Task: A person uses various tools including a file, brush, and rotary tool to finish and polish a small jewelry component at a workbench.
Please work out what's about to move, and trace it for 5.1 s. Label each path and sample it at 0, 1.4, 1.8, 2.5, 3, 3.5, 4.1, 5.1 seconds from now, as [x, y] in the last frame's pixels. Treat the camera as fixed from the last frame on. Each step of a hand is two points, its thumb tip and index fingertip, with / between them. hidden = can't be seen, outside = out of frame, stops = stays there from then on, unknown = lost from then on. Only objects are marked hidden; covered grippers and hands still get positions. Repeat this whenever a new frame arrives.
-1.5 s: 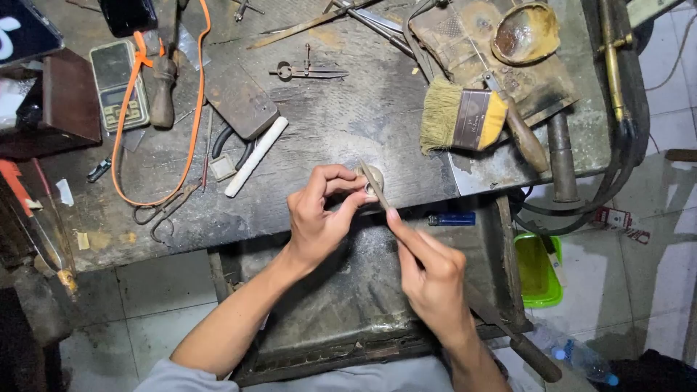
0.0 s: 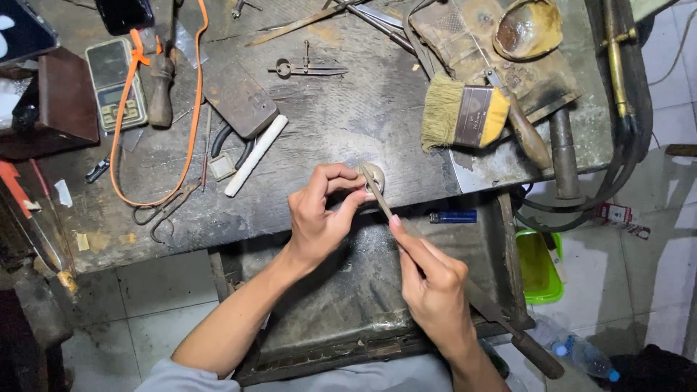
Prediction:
left hand: [371, 190]/[355, 178] [381, 197]/[370, 178] [378, 194]/[370, 182] [374, 193]/[371, 178] [375, 193]/[369, 182] stops
right hand: [403, 244]/[385, 223] [403, 245]/[404, 219] [402, 243]/[397, 220] [404, 244]/[396, 224] [399, 232]/[389, 209] [396, 232]/[388, 208] [402, 244]/[393, 223] [403, 240]/[392, 220]

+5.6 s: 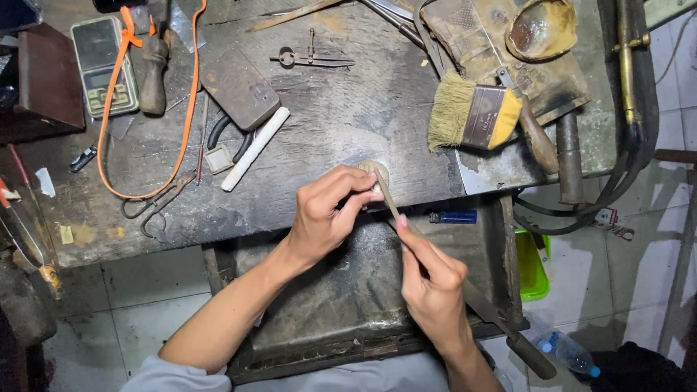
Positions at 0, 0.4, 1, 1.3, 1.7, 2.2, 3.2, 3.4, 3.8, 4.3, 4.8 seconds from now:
small file with red handle: [396, 216] [396, 221] [398, 219] [394, 201] [390, 185] [389, 185] [389, 185] [394, 208] [388, 187] stops
right hand: [406, 246]/[398, 223] [404, 253]/[398, 230] [410, 250]/[394, 232] [404, 225]/[388, 208] [403, 211]/[388, 199] [399, 215]/[393, 193] [401, 215]/[385, 199] [402, 240]/[396, 217] [400, 218]/[392, 197] [399, 219]/[393, 195] [404, 218]/[390, 202]

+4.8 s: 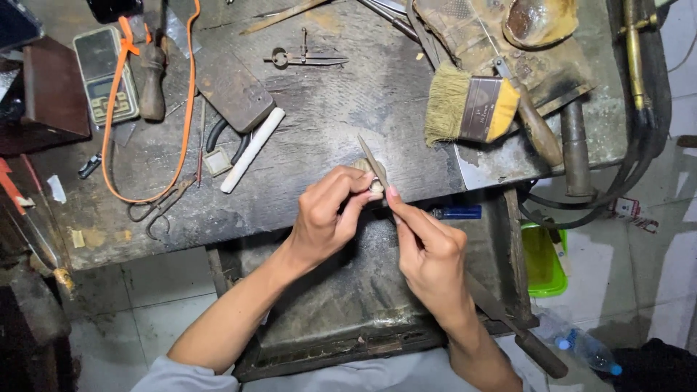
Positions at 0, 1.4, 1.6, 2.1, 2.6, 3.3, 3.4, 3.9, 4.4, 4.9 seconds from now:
small file with red handle: [386, 185] [387, 190] [392, 207] [387, 183] [410, 207] [412, 210] [415, 210] [397, 194] [393, 183] [391, 183]
left hand: [376, 191]/[369, 190] [373, 189]/[366, 188] [374, 190]/[366, 187] [377, 190]/[372, 184] [370, 182]/[382, 168] [380, 176]/[390, 173] [381, 181]/[392, 180] [381, 183]/[389, 179] [382, 187]/[391, 180] [384, 189]/[392, 180]
right hand: [400, 216]/[385, 200] [398, 218]/[391, 194] [402, 239]/[396, 213] [402, 209]/[387, 188] [417, 232]/[419, 206] [424, 233]/[422, 207] [427, 233]/[421, 208] [412, 221]/[399, 197] [408, 212]/[391, 197] [406, 210]/[390, 195]

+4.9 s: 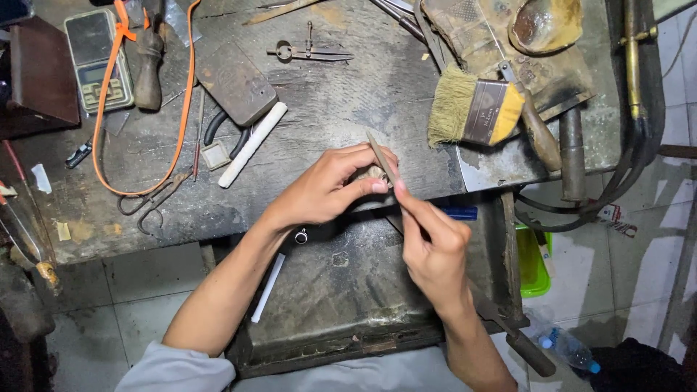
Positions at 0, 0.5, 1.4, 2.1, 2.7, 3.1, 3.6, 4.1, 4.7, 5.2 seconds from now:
small file with red handle: [394, 181] [393, 179] [401, 197] [393, 178] [409, 212] [398, 188] [397, 189] [399, 195] [406, 215] [406, 215]
right hand: [407, 208]/[393, 193] [406, 205]/[392, 190] [412, 220]/[398, 205] [405, 208]/[397, 186] [416, 237]/[411, 216] [407, 213]/[393, 198] [406, 214]/[393, 199] [407, 217]/[392, 205] [414, 239]/[406, 217] [415, 240]/[408, 218]

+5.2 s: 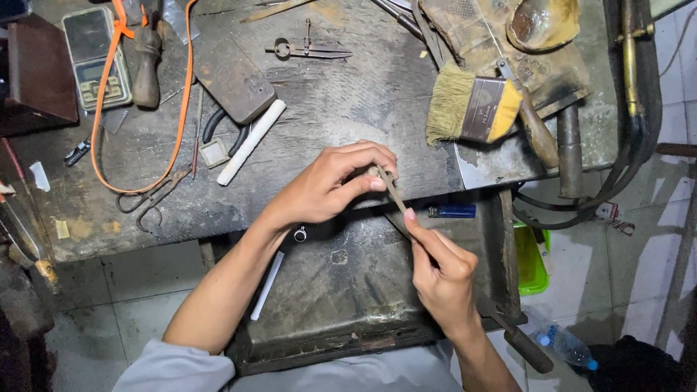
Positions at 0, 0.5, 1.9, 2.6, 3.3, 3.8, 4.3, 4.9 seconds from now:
small file with red handle: [405, 212] [407, 213] [402, 207] [399, 196] [399, 187] [390, 170] [396, 168] [396, 168]
small silver ring piece: [388, 179] [388, 179] [386, 182] [386, 184] [389, 184] [386, 183] [377, 186] [366, 216]
left hand: [385, 181]/[392, 178] [386, 182]/[392, 179] [387, 185]/[390, 184] [387, 186]/[392, 183] [390, 186]/[388, 184] [388, 187]/[391, 180] [383, 202]/[384, 178] [374, 227]/[373, 210]
right hand: [414, 237]/[407, 215] [419, 239]/[402, 225] [412, 230]/[396, 215] [409, 219]/[395, 204] [408, 212]/[394, 199] [406, 199]/[394, 179] [435, 169]/[443, 147] [429, 121]/[508, 70]

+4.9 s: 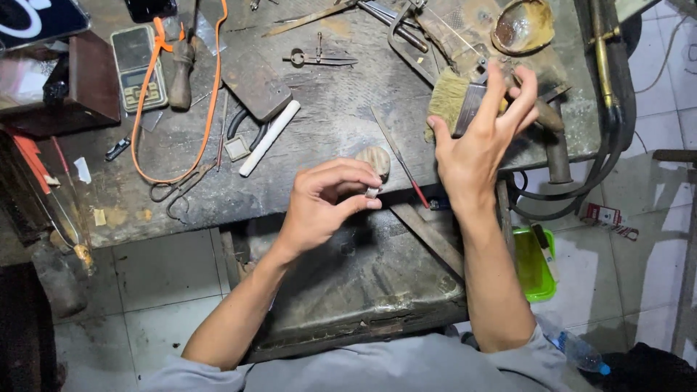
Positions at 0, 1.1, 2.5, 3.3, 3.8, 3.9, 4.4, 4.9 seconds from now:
small silver ring piece: [372, 192] [347, 234] [359, 243] [336, 217] [308, 212] [306, 210] [301, 206] [294, 207]
wide yellow paintbrush: [463, 106] [383, 236] [397, 133] [385, 210] [373, 220] [371, 201] [363, 211] [369, 210]
left hand: [380, 202]/[379, 185] [352, 242]/[346, 231] [367, 246]/[361, 250] [337, 223]/[331, 208] [313, 215]/[303, 202] [309, 215]/[298, 201] [304, 208]/[293, 197] [302, 208]/[290, 200]
right hand: [426, 115]/[490, 64] [381, 243]/[395, 234] [429, 147]/[401, 139] [415, 235]/[375, 206] [396, 243]/[362, 218] [394, 222]/[362, 192] [380, 236]/[357, 203] [384, 229]/[351, 209]

